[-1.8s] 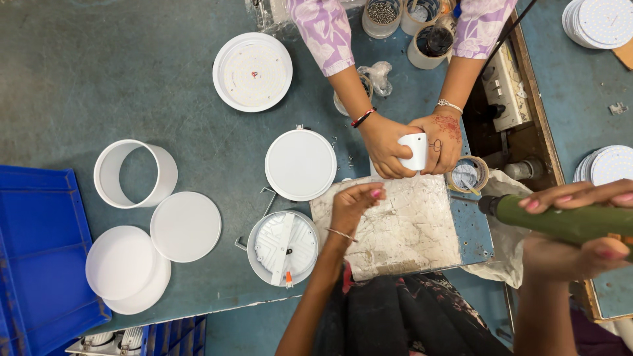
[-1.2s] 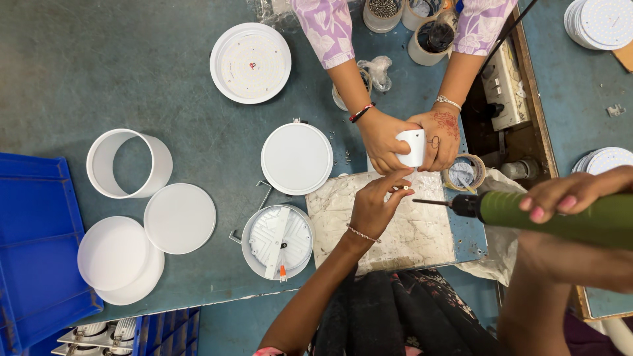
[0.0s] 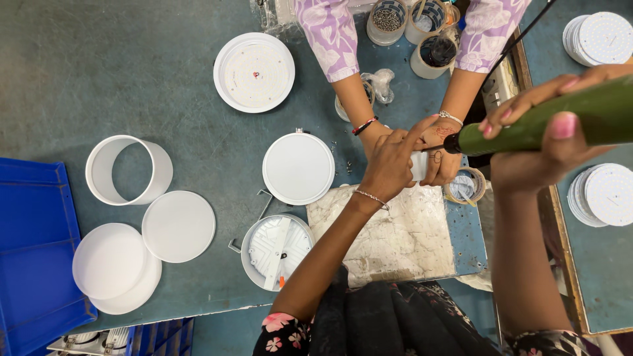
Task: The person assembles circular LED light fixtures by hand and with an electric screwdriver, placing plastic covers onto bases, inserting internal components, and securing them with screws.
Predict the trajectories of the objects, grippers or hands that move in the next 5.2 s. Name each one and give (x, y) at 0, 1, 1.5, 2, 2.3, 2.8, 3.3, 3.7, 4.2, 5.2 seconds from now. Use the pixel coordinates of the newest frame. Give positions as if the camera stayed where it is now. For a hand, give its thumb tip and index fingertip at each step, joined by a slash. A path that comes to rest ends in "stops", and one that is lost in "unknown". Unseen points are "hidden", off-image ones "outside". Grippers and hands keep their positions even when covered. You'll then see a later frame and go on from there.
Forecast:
green electric screwdriver: (549, 124) (532, 116) (530, 105) (547, 94) (583, 148) (616, 237) outside outside (564, 321) (568, 193)
white round light fixture: (417, 165) (417, 165) (417, 165) (417, 165) (417, 165) (417, 165) (409, 181) (395, 186) (290, 181) (189, 142)
left hand: (404, 159)/(432, 116) (399, 150)/(403, 118) (397, 147)/(396, 124) (397, 148)/(397, 125) (402, 152)/(403, 131) (366, 175)/(353, 166) (382, 164)/(389, 168) (367, 209)/(348, 175) (268, 221)/(240, 184) (211, 149)/(215, 130)
right hand: (560, 118)/(563, 98) (531, 113)/(537, 100) (514, 107)/(515, 95) (511, 98)/(517, 78) (535, 143)/(540, 118) (573, 211)/(566, 181) (626, 308)/(608, 249) outside/(625, 316) (557, 256)/(564, 242) (441, 270)/(438, 243)

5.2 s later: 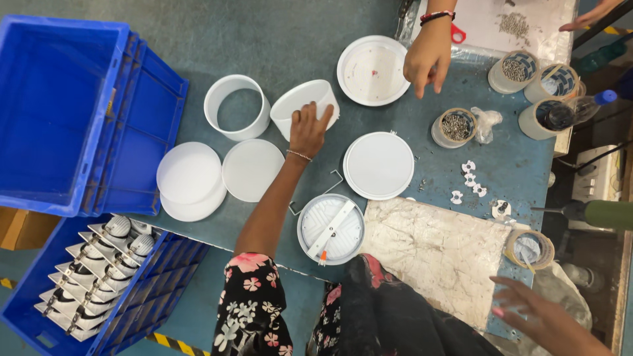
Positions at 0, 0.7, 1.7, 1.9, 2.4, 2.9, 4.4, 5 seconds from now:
white round light fixture: (304, 107) (306, 116) (311, 117) stops
white round light fixture: (330, 228) (332, 223) (467, 196) (474, 178) (489, 156) stops
left hand: (317, 120)/(329, 104) (320, 146)/(330, 137) (452, 209)/(492, 187) (465, 187)/(486, 155) (480, 171)/(491, 137) (479, 171)/(476, 156) (457, 176)/(447, 140) (459, 171)/(445, 136)
right hand: (495, 310)/(497, 284) (361, 219)/(373, 215) (482, 189)/(485, 199) (492, 165)/(490, 179) (489, 184)/(507, 145) (475, 179)/(484, 164) (468, 216)/(481, 202) (468, 216)/(479, 203)

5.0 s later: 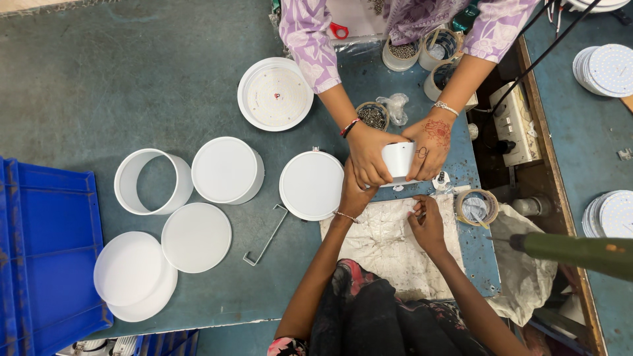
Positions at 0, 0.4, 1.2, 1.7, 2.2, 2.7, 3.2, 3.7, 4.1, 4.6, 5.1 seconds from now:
green electric screwdriver: (579, 251) (579, 251) (579, 251) (579, 251) (579, 251) (578, 246) (557, 230) (542, 204) (546, 176) (528, 159) (518, 112)
left hand: (383, 181)/(359, 151) (382, 183)/(354, 155) (355, 195)/(351, 171) (368, 201)/(360, 193) (364, 190)/(361, 189) (372, 214)/(367, 212) (359, 193)/(359, 185) (389, 189)/(394, 175) (407, 174)/(408, 145) (410, 169)/(412, 141) (390, 162)/(412, 122)
right hand: (409, 214)/(414, 199) (409, 213)/(415, 198) (392, 213)/(391, 205) (380, 204)/(379, 198) (560, 267)/(592, 241) (593, 242)/(611, 230) (560, 224)/(573, 214) (613, 216)/(575, 199) (632, 197)/(567, 174) (597, 168)/(551, 138) (514, 121)/(505, 98)

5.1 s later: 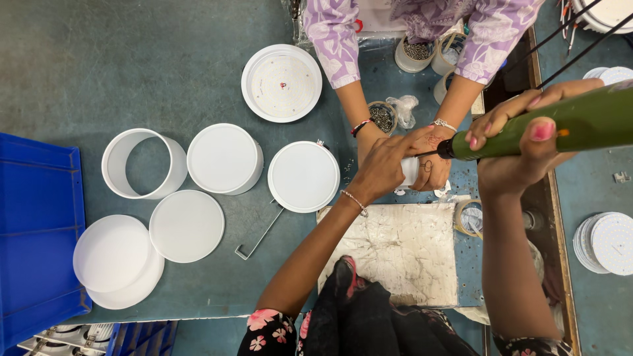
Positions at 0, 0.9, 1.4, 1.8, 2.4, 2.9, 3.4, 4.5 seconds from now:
green electric screwdriver: (549, 127) (536, 114) (530, 106) (534, 97) (554, 235) (580, 270) (590, 279) (556, 232)
left hand: (399, 163)/(428, 124) (393, 155)/(397, 121) (393, 152)/(396, 126) (392, 146)/(398, 123) (358, 176)/(356, 169) (355, 166)/(355, 165) (367, 198)/(364, 197) (419, 219)/(424, 201)
right hand: (549, 138)/(538, 110) (518, 109)/(517, 99) (504, 99)/(509, 93) (504, 102)/(524, 74) (590, 251)/(566, 226) (628, 294)/(597, 267) outside/(601, 264) outside/(575, 201)

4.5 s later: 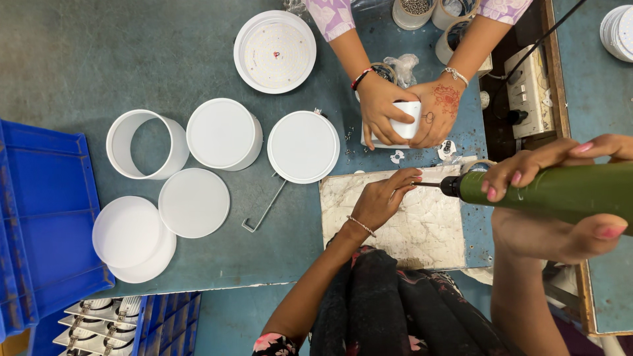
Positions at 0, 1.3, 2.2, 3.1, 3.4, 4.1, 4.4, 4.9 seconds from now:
green electric screwdriver: (549, 190) (545, 23) (554, 39) (537, 12) (550, 5) (631, 124) (632, 271) outside
left hand: (413, 188)/(417, 169) (396, 111)/(418, 85) (389, 104)/(392, 83) (386, 107)/(388, 88) (386, 107)/(389, 88) (392, 114)/(399, 98) (403, 148)/(407, 113) (401, 136)/(409, 108)
right hand: (626, 232)/(565, 155) (564, 42)/(547, 17) (489, 45)/(516, 39) (474, 29)/(497, 23) (471, 25)/(492, 21) (533, 100)/(562, 88) (542, 224)/(563, 212) (556, 271)/(590, 225)

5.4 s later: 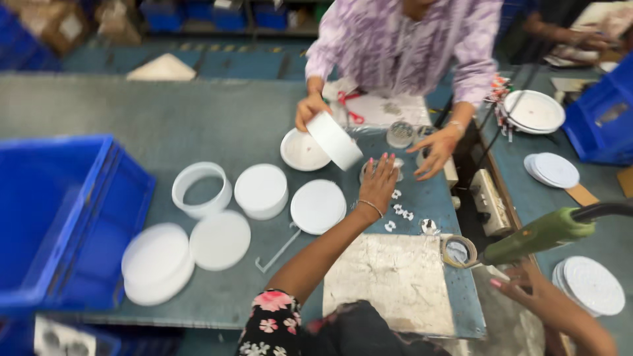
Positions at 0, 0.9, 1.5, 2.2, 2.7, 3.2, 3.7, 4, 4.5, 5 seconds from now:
white ring housing: (202, 190) (202, 190) (207, 166) (396, 247) (391, 245) (389, 240) (393, 242) (393, 242) (398, 232) (397, 237)
round white LED panel: (318, 207) (318, 207) (318, 207) (331, 193) (320, 191) (324, 163) (388, 235) (394, 233) (396, 236) (396, 239)
left hand: (387, 185)/(393, 167) (241, 211)/(223, 204) (215, 172)/(209, 170) (363, 202)/(335, 183) (342, 194)/(336, 171) (331, 171)/(318, 150) (374, 212)/(384, 203) (368, 211)/(361, 202) (372, 219)/(369, 226) (320, 228)/(305, 221)
right hand: (496, 281)/(511, 258) (391, 258)/(387, 250) (373, 222)/(373, 216) (414, 244)/(414, 239) (411, 236)/(419, 225) (395, 222)/(399, 212) (404, 211)/(403, 203) (419, 232)/(420, 237) (413, 242)/(414, 239) (379, 255)/(375, 225)

